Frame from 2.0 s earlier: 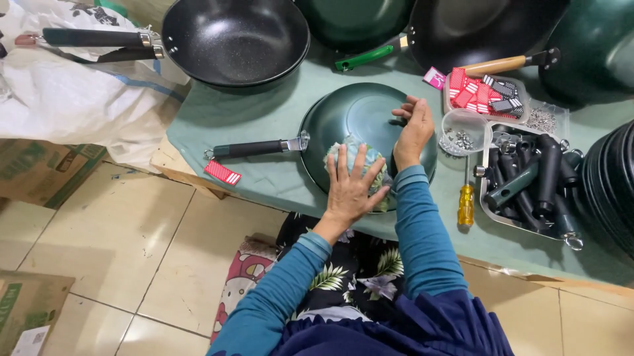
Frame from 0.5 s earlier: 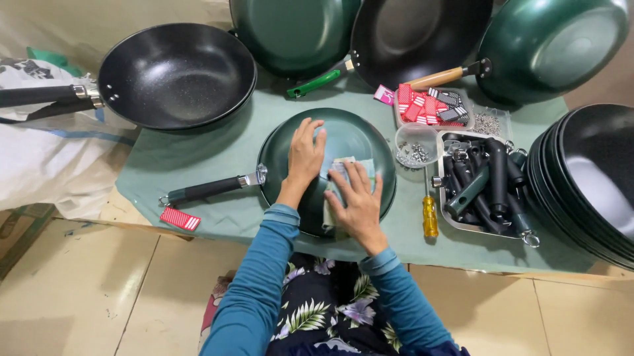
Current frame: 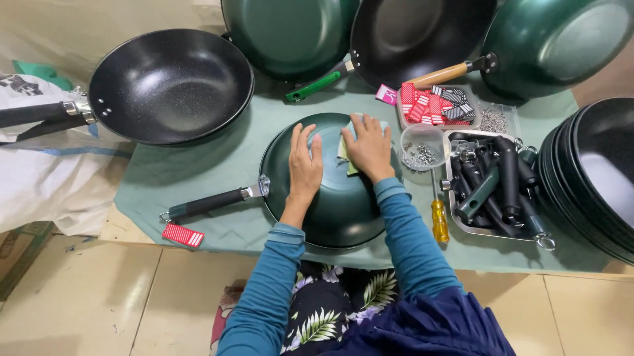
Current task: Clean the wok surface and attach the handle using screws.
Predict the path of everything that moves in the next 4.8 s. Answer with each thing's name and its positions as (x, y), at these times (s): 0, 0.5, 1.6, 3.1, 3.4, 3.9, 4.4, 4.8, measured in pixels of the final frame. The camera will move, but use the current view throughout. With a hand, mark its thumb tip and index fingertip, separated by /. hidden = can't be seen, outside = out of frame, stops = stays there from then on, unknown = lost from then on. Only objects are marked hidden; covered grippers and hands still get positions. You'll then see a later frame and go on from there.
green wok with black and green handle: (331, 180) (325, 180) (334, 179) (338, 180) (337, 181) (330, 173) (325, 137) (326, 164)
green patterned cloth: (357, 146) (351, 138) (376, 171) (433, 222) stops
left hand: (319, 139)/(315, 126) (288, 144)/(275, 128) (320, 146)/(313, 132) (274, 148)/(268, 140) (272, 151)/(270, 161) (254, 151)/(256, 158) (220, 140)/(242, 151) (262, 181)/(270, 199)
right hand: (342, 130)/(350, 115) (343, 116)/(349, 110) (368, 159)/(372, 139) (387, 194)/(397, 177) (387, 196)/(399, 177) (384, 201)/(399, 178) (383, 181)/(400, 161) (384, 187)/(377, 172)

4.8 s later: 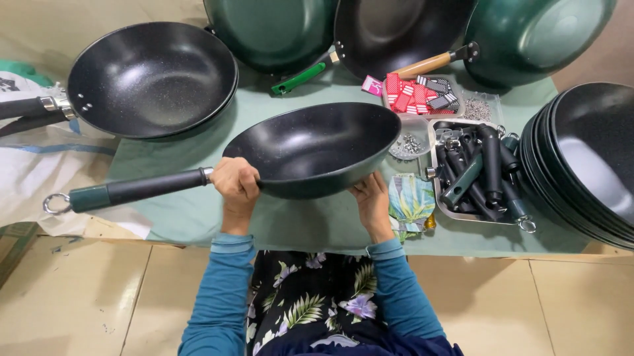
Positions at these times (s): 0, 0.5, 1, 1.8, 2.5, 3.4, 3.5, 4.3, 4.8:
green wok with black and green handle: (310, 150) (318, 162) (323, 163) (324, 162) stops
green patterned cloth: (410, 204) (410, 204) (410, 204) (411, 202) (153, 178) (157, 194) (169, 196) (185, 187) (187, 183)
left hand: (243, 166)/(254, 185) (267, 214)/(266, 222) (259, 204)/(267, 208) (202, 218)/(200, 207) (146, 218)/(161, 202) (131, 223)/(154, 199) (128, 223)/(152, 198) (139, 222)/(158, 198) (139, 223)/(155, 200)
right hand: (369, 172)/(362, 158) (391, 178)/(370, 172) (403, 198)/(403, 188) (426, 207)/(432, 186) (201, 188)/(183, 169) (192, 205)/(165, 192) (199, 206)/(174, 182) (217, 198)/(192, 174) (216, 195)/(195, 184)

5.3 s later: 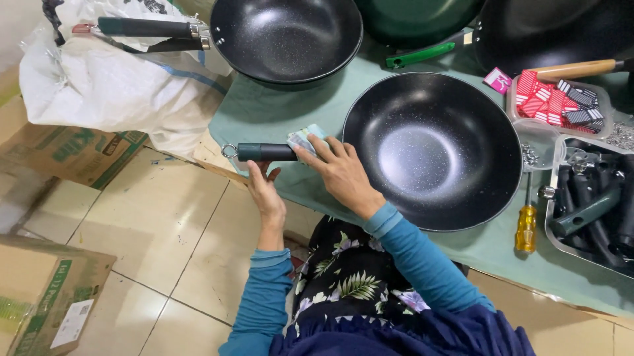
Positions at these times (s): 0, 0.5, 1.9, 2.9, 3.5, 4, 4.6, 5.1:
green patterned cloth: (307, 139) (374, 151) (443, 169) (427, 130) (407, 88) (435, 85) (496, 167) (474, 165)
left hand: (248, 163)/(261, 151) (315, 158)/(310, 147) (340, 166)/(340, 157) (336, 164)/(334, 151) (344, 161)/(341, 156) (346, 166)/(343, 157) (347, 165)/(345, 156) (351, 158)/(348, 155)
right hand: (315, 161)/(296, 150) (375, 144)/(374, 117) (436, 191)/(424, 163) (427, 155)/(407, 129) (402, 110)/(394, 81) (435, 112)/(418, 103) (480, 194)/(480, 192) (451, 171)/(456, 174)

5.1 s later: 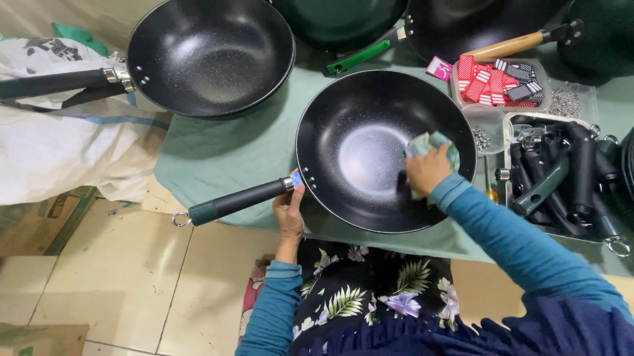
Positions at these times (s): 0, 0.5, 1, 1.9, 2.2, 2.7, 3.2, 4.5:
green wok with black and green handle: (385, 151) (387, 153) (384, 153) (387, 155) (390, 158) (392, 159) (389, 161) (219, 34)
green patterned cloth: (432, 156) (387, 136) (333, 180) (352, 219) (435, 205) (488, 184) (465, 197) (465, 197)
left hand: (306, 180)/(303, 178) (307, 181)/(303, 178) (307, 183)/(301, 179) (309, 184)/(304, 182) (308, 183)/(302, 180) (307, 183)/(300, 180) (307, 183)/(301, 182) (107, 46)/(125, 71)
right hand: (413, 166)/(418, 168) (384, 158)/(379, 146) (347, 202)/(316, 176) (376, 230)/(333, 222) (465, 214)/(433, 220) (483, 206)/(483, 174) (480, 192)/(477, 184) (313, 72)/(312, 69)

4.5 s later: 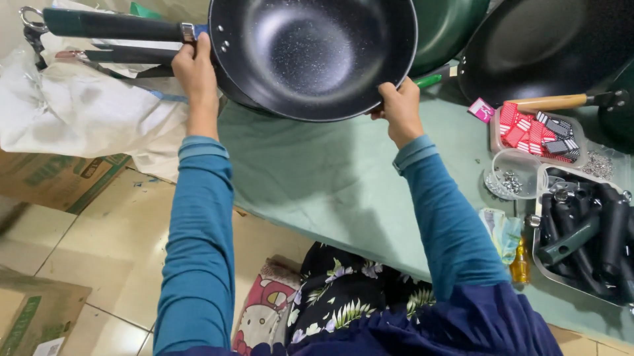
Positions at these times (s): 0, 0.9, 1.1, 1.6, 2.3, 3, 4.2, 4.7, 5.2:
green wok with black and green handle: (312, 42) (280, 56) (280, 57) (277, 61) (269, 54) stops
left hand: (202, 33)/(209, 58) (191, 59)/(197, 74) (193, 63)/(197, 71) (191, 66)/(191, 73) (240, 86)/(228, 76) (454, 193)/(459, 182) outside outside outside
right hand: (383, 92)/(382, 89) (344, 85)/(339, 85) (344, 83)/(342, 81) (347, 85)/(348, 84) (424, 112)/(422, 107) (481, 156)/(484, 149) outside outside outside

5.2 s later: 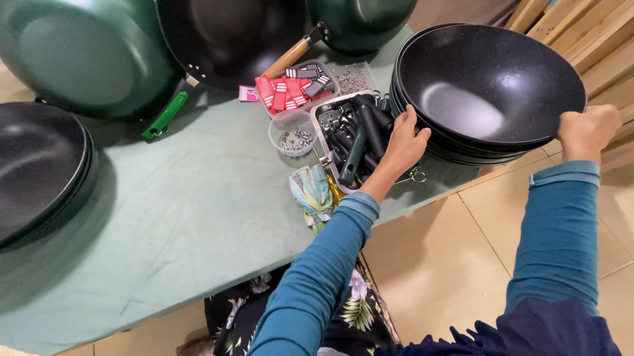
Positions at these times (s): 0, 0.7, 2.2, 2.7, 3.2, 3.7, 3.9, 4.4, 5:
green wok without handle: (492, 85) (505, 62) (219, 125) (187, 143) (175, 175) (208, 179) (212, 179) (214, 174) (210, 171)
left hand: (426, 127)/(407, 106) (420, 108)/(414, 115) (278, 211)/(281, 189) (265, 218)/(259, 200) (213, 222)/(214, 214) (171, 233)/(180, 227) (158, 230)/(173, 217) (159, 230)/(163, 231) (185, 229)/(170, 233)
right hand: (572, 128)/(586, 131) (589, 98)/(602, 93) (224, 116)/(182, 87) (147, 177)/(92, 154) (244, 185)/(228, 180) (293, 167)/(278, 167) (290, 174)/(279, 179) (278, 202)/(272, 200) (270, 205)/(261, 208)

